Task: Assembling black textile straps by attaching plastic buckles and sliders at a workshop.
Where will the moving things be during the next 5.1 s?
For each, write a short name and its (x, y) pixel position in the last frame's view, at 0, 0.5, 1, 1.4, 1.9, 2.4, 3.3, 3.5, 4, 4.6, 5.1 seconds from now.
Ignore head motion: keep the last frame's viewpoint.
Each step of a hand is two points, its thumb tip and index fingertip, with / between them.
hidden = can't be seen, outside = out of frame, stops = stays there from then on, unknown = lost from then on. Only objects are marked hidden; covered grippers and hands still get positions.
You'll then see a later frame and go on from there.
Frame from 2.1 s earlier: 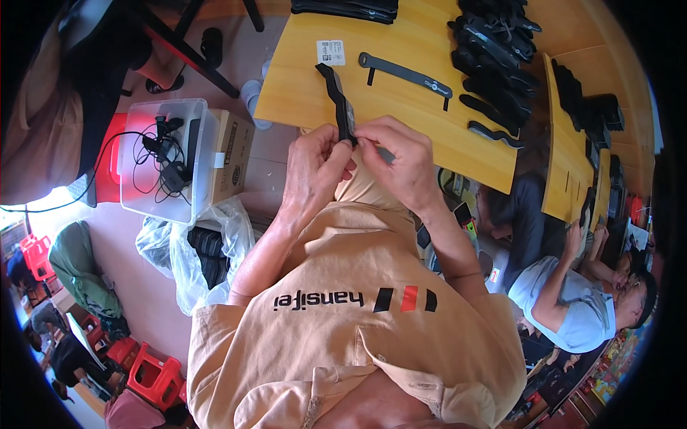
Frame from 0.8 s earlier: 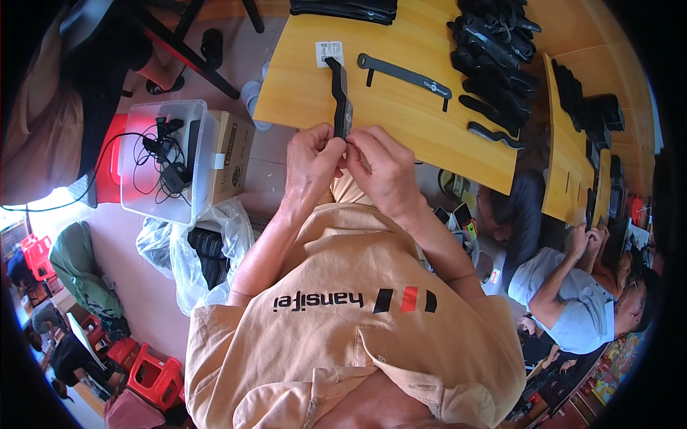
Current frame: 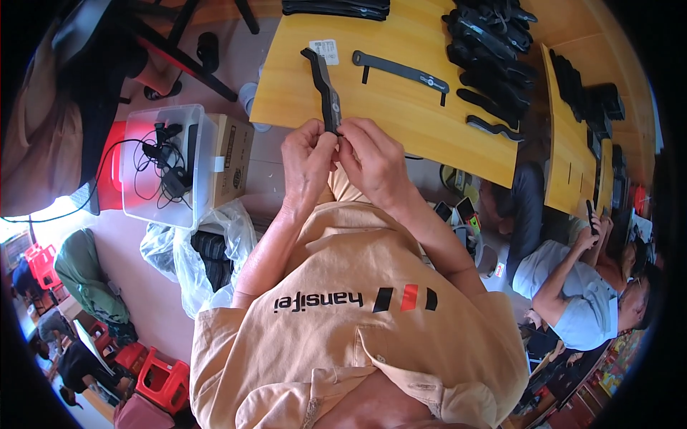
stack of black hook-and-loop straps: (326, 90) (326, 94) (315, 95) (314, 97) (352, 86) (338, 102) (349, 129) (354, 114) (352, 135) (354, 132) (369, 180)
black strap with white logo: hidden hidden hidden hidden hidden hidden (367, 154) (363, 152) (364, 150) (364, 147) (440, 110)
left hand: (329, 134)/(331, 145) (332, 136)/(330, 149) (332, 133)/(331, 145) (336, 119)/(345, 143) (351, 135)/(354, 158) (338, 135)/(342, 163) (349, 157)/(345, 191) (346, 156)/(346, 190) (329, 143)/(347, 172) (346, 159)/(352, 183) (318, 229)/(322, 242)
right hand: (346, 141)/(343, 131) (347, 144)/(345, 133) (346, 131)/(346, 124) (350, 132)/(351, 126) (359, 121)/(358, 117) (344, 156)/(364, 147) (374, 150)/(387, 167) (374, 150)/(383, 163) (345, 168)/(347, 165) (362, 145)/(362, 168) (523, 50)/(526, 71)

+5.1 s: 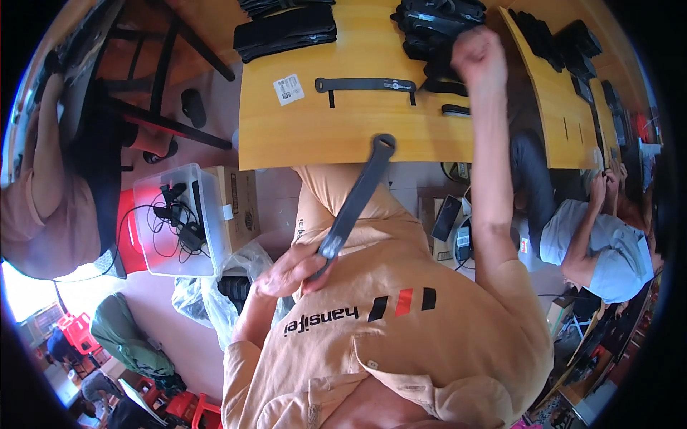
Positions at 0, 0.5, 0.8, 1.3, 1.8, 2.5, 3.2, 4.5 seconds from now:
stack of black hook-and-loop straps: (357, 202) (287, 105) stops
black strap with white logo: (401, 121) (464, 67) (496, 40) (404, 166) (375, 134) (368, 143) (369, 96) (370, 92)
left hand: (320, 257)/(327, 267) (290, 151)/(303, 147) (289, 141)/(280, 135) (393, 135)/(393, 124) (375, 141)/(371, 135) (338, 150)/(334, 147) (323, 96)/(320, 100) (320, 92)/(313, 94)
right hand: (479, 27)/(489, 48) (500, 26)/(491, 28) (513, 61)/(501, 46) (423, 162)/(405, 155) (428, 151)/(407, 135) (418, 135)/(415, 136) (418, 100)/(417, 102) (418, 99)/(425, 95)

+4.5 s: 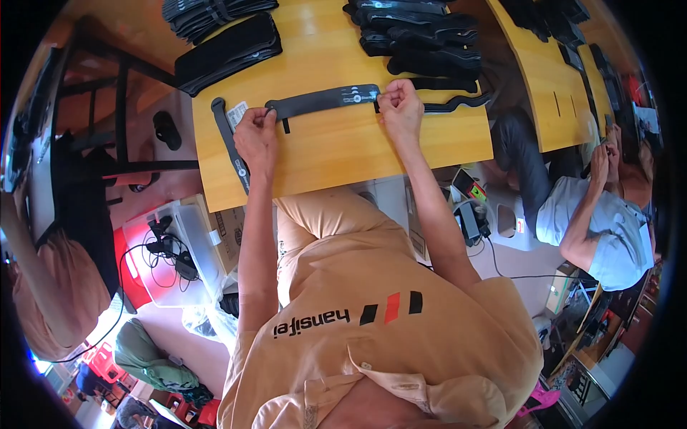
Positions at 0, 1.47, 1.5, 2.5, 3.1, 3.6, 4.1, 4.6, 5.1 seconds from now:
stack of black hook-and-loop straps: (230, 144) (230, 144) (230, 144) (230, 144) (230, 144) (230, 144) (230, 144) (229, 139) (234, 173)
left hand: (271, 112)/(266, 114) (274, 109)/(266, 112) (274, 109)/(267, 112) (275, 108)/(267, 108) (320, 126)/(300, 95) (330, 135)/(304, 100) (328, 134)/(305, 98) (249, 165)/(224, 159) (254, 174)/(268, 180)
right hand: (380, 97)/(388, 91) (382, 94)/(386, 92) (382, 94)/(386, 92) (380, 92)/(383, 90) (342, 122)/(347, 94) (332, 132)/(342, 96) (370, 116)/(379, 100) (379, 120)/(374, 113) (301, 204)/(293, 183)

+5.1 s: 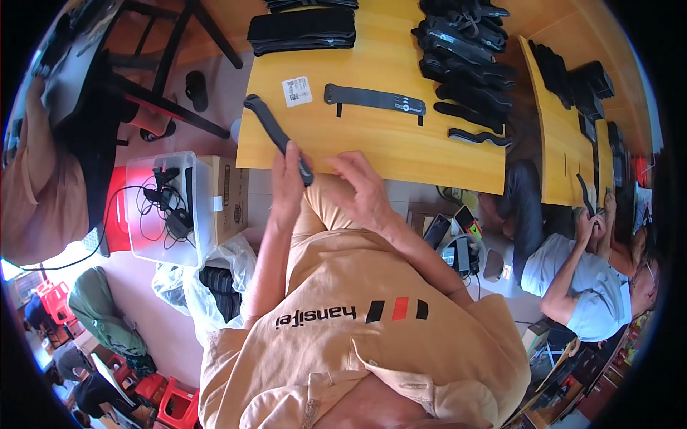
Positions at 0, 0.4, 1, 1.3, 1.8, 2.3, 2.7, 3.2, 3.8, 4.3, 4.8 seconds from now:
stack of black hook-and-loop straps: (277, 135) (305, 131) (298, 132) (295, 130) (300, 129) (305, 126) (303, 125) (330, 141) (344, 161) (333, 152) (344, 166)
left hand: (296, 143)/(304, 155) (319, 153)/(335, 156) (338, 163)/(333, 153) (341, 164)/(335, 154) (345, 165)/(338, 152) (349, 174)/(340, 149) (342, 168)/(336, 143) (346, 191)/(351, 171) (346, 223)/(362, 192) (337, 199)/(352, 183) (337, 223)/(355, 200)
right hand: (333, 184)/(333, 161) (340, 183)/(341, 167) (357, 179)/(353, 173) (356, 182)/(353, 175) (355, 175)/(357, 173) (355, 174)/(355, 172) (356, 170)/(355, 165) (352, 201)/(360, 194) (358, 222)/(370, 237) (351, 201)/(352, 199) (358, 212)/(367, 224)

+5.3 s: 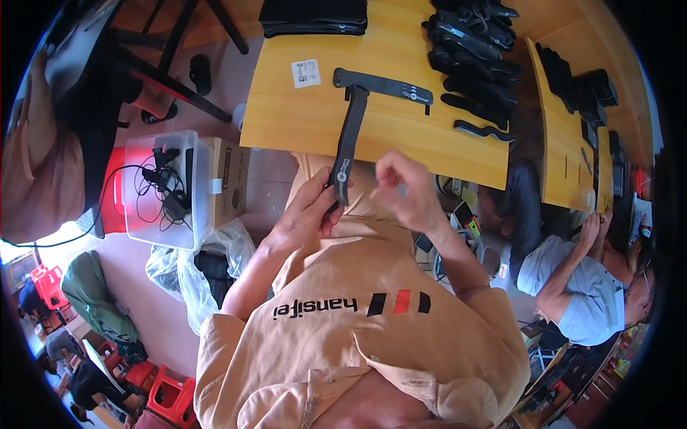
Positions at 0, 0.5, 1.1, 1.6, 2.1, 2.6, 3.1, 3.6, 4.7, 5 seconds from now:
stack of black hook-and-loop straps: (348, 142) (367, 155) (271, 154) (271, 98) (282, 88) stops
black strap with white logo: (369, 182) (383, 167) (592, 130) (561, 130) (461, 156) (386, 147) (380, 100) (379, 95) stops
left hand: (335, 186)/(349, 185) (347, 204)/(344, 215) (262, 200)/(273, 203) (293, 125)/(278, 112) (307, 115)/(291, 96) (348, 154)/(342, 157) (337, 90)/(336, 97) (336, 86)/(328, 85) stops
right hand: (376, 179)/(386, 178) (382, 154)/(386, 174) (584, 94)/(570, 111) (552, 118)/(542, 108) (475, 173)/(463, 166) (426, 153)/(423, 142) (429, 112)/(427, 109) (426, 108)/(426, 105) (428, 108)/(435, 105) (428, 108)/(434, 104)

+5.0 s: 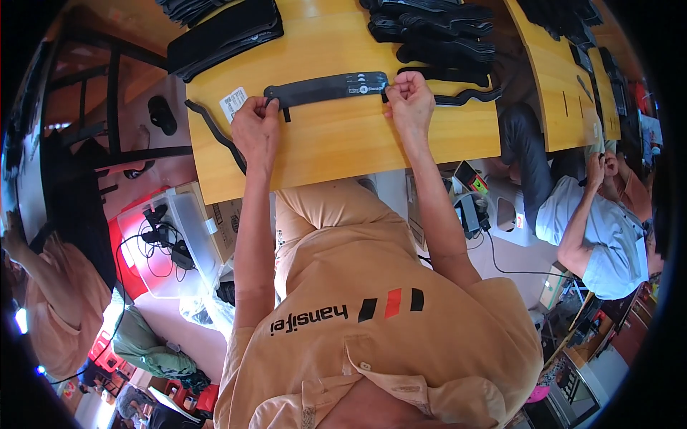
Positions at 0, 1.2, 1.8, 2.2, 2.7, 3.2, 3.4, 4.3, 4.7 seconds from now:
left hand: (274, 99)/(267, 104) (273, 100)/(265, 104) (273, 101)/(265, 105) (273, 99)/(265, 105) (271, 100)/(260, 102) (337, 118)/(332, 83) (347, 125)/(341, 87) (349, 125)/(341, 88) unknown
right hand: (389, 88)/(395, 82) (388, 89)/(394, 84) (388, 88)/(392, 85) (388, 87)/(392, 85) (387, 86)/(390, 84) (379, 106)/(376, 89) (364, 117)/(359, 90) (364, 116)/(370, 91) (378, 108)/(385, 85)

